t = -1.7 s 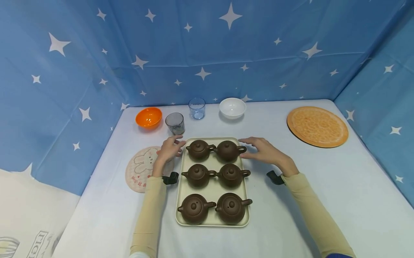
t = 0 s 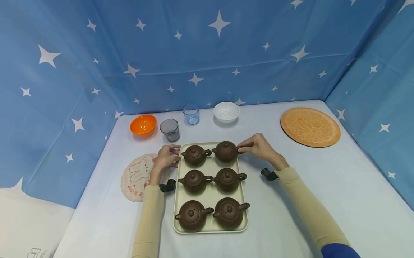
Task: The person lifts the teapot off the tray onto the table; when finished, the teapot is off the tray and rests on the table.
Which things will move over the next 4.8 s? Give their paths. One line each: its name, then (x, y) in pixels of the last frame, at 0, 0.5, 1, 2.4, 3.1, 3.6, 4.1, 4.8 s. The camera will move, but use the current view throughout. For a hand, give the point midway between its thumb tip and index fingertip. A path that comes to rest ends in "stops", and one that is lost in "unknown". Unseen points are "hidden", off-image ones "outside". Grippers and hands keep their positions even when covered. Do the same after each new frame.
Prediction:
small brown clay teapot: (226, 151) (255, 140) (275, 139) (285, 142) stops
right hand: (241, 150) (272, 138) (293, 138) (303, 139) (263, 131) (223, 143) (209, 151) (207, 155)

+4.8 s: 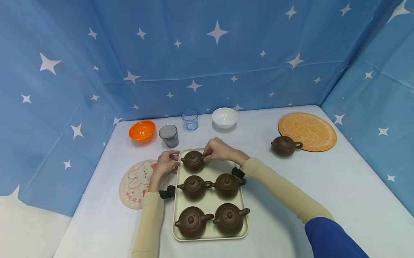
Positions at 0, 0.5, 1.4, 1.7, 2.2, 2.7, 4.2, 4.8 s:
small brown clay teapot: (193, 161) (194, 161) (210, 147) (226, 142) (239, 145) (243, 148) stops
right hand: (206, 159) (207, 159) (224, 145) (240, 140) (253, 143) (258, 145) (258, 139) (244, 161)

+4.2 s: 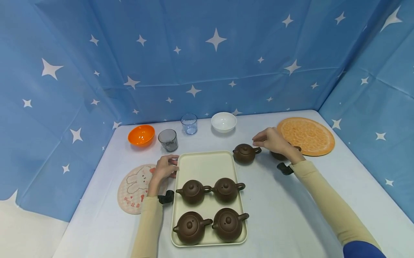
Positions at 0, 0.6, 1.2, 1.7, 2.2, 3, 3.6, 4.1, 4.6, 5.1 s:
small brown clay teapot: (225, 189) (225, 189) (225, 189) (225, 189) (225, 189) (246, 177) (284, 170) (294, 170) stops
right hand: (256, 143) (242, 164) (239, 185) (240, 189) (240, 189) (262, 175) (300, 168) (311, 169) stops

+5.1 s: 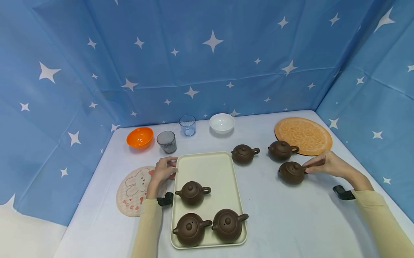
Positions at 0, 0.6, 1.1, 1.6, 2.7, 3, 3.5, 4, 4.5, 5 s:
small brown clay teapot: (192, 193) (192, 193) (192, 193) (192, 193) (192, 193) (193, 193) (206, 187) (236, 173) (249, 171) (248, 174)
right hand: (309, 170) (273, 158) (225, 176) (209, 185) (205, 191) (205, 190) (219, 183) (251, 171) (263, 170) (263, 173)

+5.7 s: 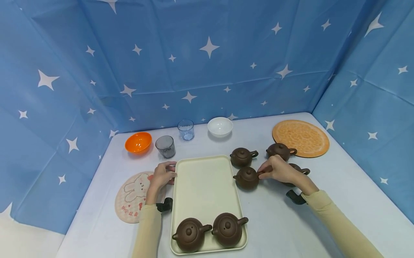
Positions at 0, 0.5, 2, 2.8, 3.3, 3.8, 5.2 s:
small brown clay teapot: (227, 229) (227, 229) (227, 229) (227, 228) (227, 229) (233, 225) (310, 207)
right hand: (262, 177) (259, 169) (240, 214) (241, 224) (242, 225) (250, 220) (329, 205)

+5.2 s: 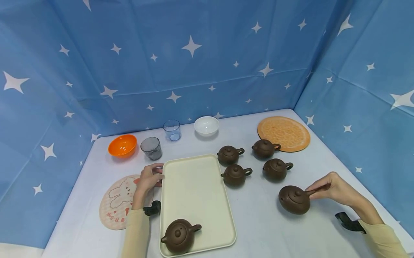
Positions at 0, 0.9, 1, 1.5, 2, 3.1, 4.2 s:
right hand: (312, 196) (308, 199) (308, 199) (303, 186) (263, 188) (203, 224) (194, 232)

